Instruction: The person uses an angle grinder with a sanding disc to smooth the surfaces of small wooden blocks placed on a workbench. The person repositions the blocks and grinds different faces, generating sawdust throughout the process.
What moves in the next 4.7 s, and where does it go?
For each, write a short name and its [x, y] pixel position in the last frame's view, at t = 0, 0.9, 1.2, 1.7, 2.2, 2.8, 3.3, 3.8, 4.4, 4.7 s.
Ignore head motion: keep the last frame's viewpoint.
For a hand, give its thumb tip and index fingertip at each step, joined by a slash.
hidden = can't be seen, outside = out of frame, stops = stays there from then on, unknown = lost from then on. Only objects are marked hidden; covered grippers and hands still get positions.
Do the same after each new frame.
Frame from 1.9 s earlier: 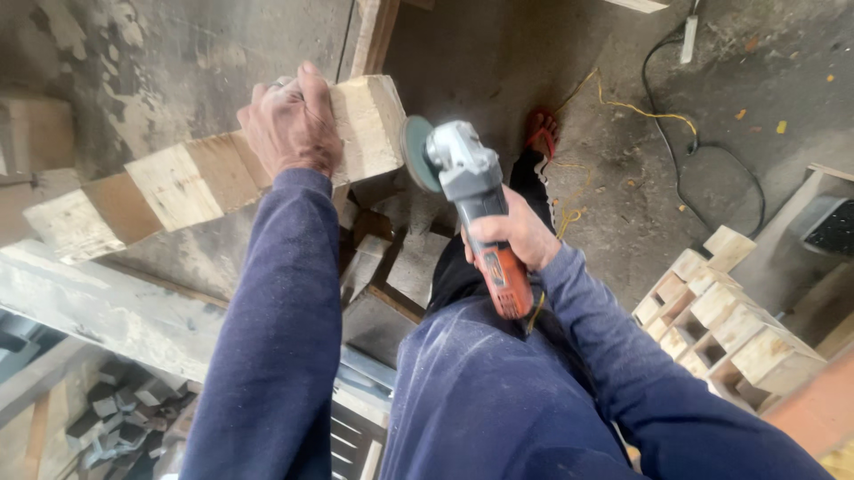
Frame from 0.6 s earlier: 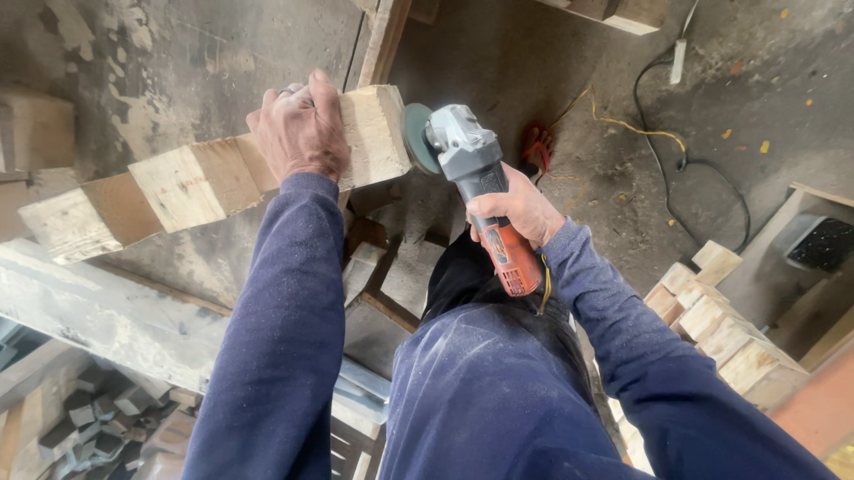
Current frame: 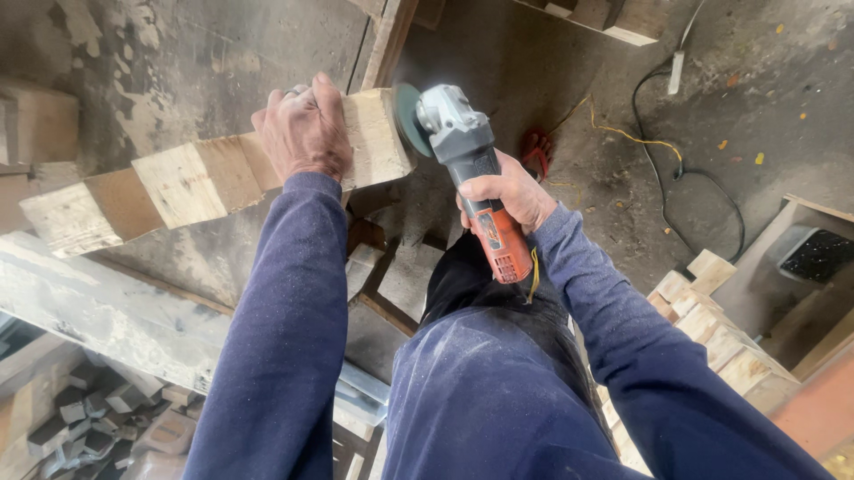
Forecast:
orange and gray angle grinder: [475, 176] [491, 187] [498, 207] [490, 221] [503, 220] [500, 200] [496, 174] [488, 158] [492, 160] [494, 180]
wooden plank with attached blocks: [213, 176] [217, 165] [225, 169] [224, 155] [231, 170] [222, 161] [225, 158] [222, 162] stops
left hand: [321, 74]/[334, 126] [325, 59]/[337, 118] [330, 56]/[343, 109] [338, 55]/[344, 111] [338, 60]/[343, 114] [337, 60]/[347, 113] [337, 57]/[347, 113] [333, 57]/[344, 113] stops
right hand: [469, 191]/[462, 172] [485, 195]/[474, 182] [490, 213]/[480, 197] [488, 235]/[476, 216] [495, 226]/[483, 206] [495, 203]/[483, 192] [489, 179]/[479, 168] [483, 169]/[471, 157] [484, 168]/[475, 155] [488, 189]/[480, 178]

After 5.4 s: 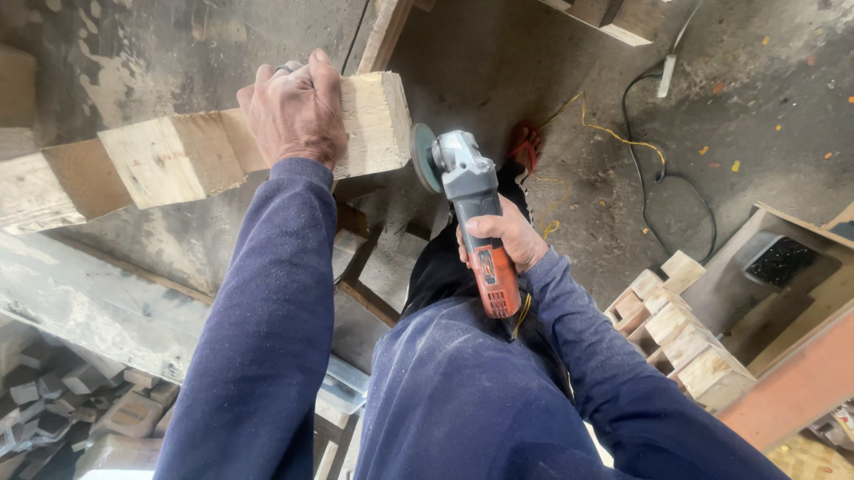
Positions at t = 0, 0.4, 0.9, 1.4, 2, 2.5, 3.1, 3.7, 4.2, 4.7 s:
orange and gray angle grinder: [476, 216] [484, 197] [490, 195] [483, 178] [475, 162] [474, 150] [482, 198] [471, 155] [479, 148] [526, 176]
wooden plank with attached blocks: [191, 156] [192, 163] [201, 167] [191, 160] [204, 156] [207, 161] [200, 154] [199, 150] [198, 139] [212, 118]
left hand: [321, 49]/[333, 105] [317, 56]/[330, 109] [313, 58]/[328, 111] [313, 60]/[328, 105] [327, 74]/[339, 102] [320, 65]/[337, 103] [310, 50]/[330, 86] [318, 49]/[337, 86] [324, 41]/[341, 78] [306, 110]/[240, 45]
right hand: [473, 222]/[462, 206] [481, 203]/[466, 190] [486, 199]/[470, 185] [479, 185]/[462, 174] [469, 173]/[464, 161] [465, 161]/[465, 153] [475, 213]/[471, 199] [466, 168]/[465, 166] [474, 156]/[473, 152] [521, 179]/[513, 184]

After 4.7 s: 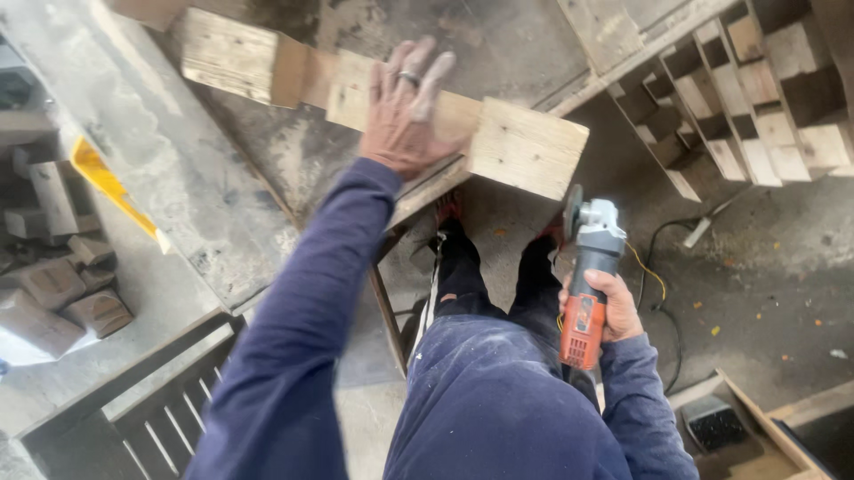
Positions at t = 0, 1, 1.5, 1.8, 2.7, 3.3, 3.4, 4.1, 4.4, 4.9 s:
orange and gray angle grinder: [591, 273] [590, 276] [583, 289] [575, 298] [561, 285] [545, 279] [544, 279] [558, 283] [570, 279] [575, 272]
wooden plank with attached blocks: [374, 100] [367, 61] [411, 11] [449, 12] [461, 30] [472, 24] [472, 27] [493, 42] [494, 41] [489, 35]
left hand: [454, 137]/[442, 63] [383, 15]/[321, 6] [508, 126]/[514, 51] [501, 168]/[569, 101] [593, 72]/[551, 103] [606, 74]/[564, 95] [606, 75]/[567, 95] [617, 80]/[569, 104] stops
right hand: [590, 274]/[573, 274] [593, 272]/[577, 265] [590, 289]/[568, 280] [581, 300]/[563, 284] [565, 291]/[549, 264] [547, 283]/[533, 262] [548, 280]/[534, 260] [560, 285]/[548, 261] [578, 283]/[557, 256] [582, 273]/[562, 252]

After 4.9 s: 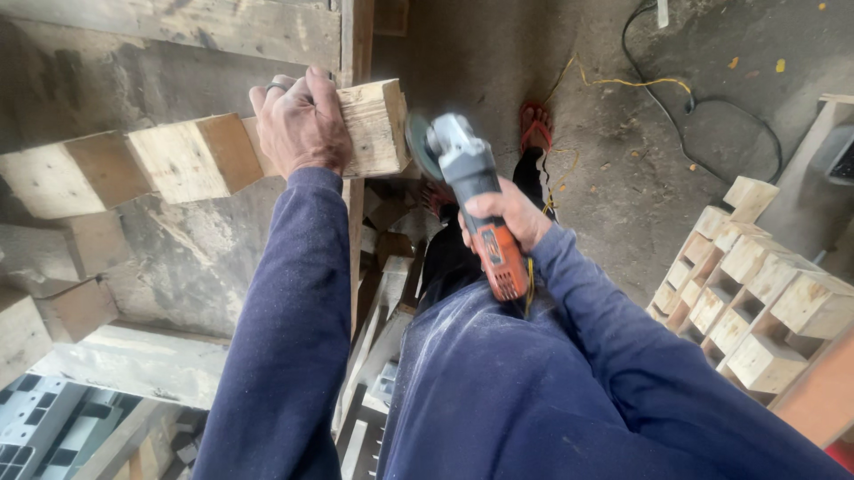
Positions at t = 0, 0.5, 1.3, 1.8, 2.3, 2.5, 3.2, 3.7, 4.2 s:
orange and gray angle grinder: [479, 201] [480, 187] [478, 171] [474, 169] [472, 192] [469, 172] [471, 169] [472, 166] [477, 201]
wooden plank with attached blocks: [200, 156] [204, 151] [205, 146] [201, 149] [202, 151] [204, 143] [203, 141] [208, 140] [215, 142]
left hand: [315, 63]/[330, 101] [321, 67]/[332, 99] [322, 61]/[337, 96] [317, 62]/[334, 95] [318, 60]/[336, 99] [323, 64]/[336, 103] [329, 60]/[338, 100] [334, 64]/[341, 110] [341, 60]/[347, 106]
right hand: [473, 203]/[462, 193] [476, 194]/[467, 188] [473, 180]/[464, 173] [468, 180]/[460, 169] [465, 201]/[452, 179] [462, 190]/[454, 177] [462, 174]/[460, 164] [464, 177]/[458, 157] [470, 212]/[465, 192]

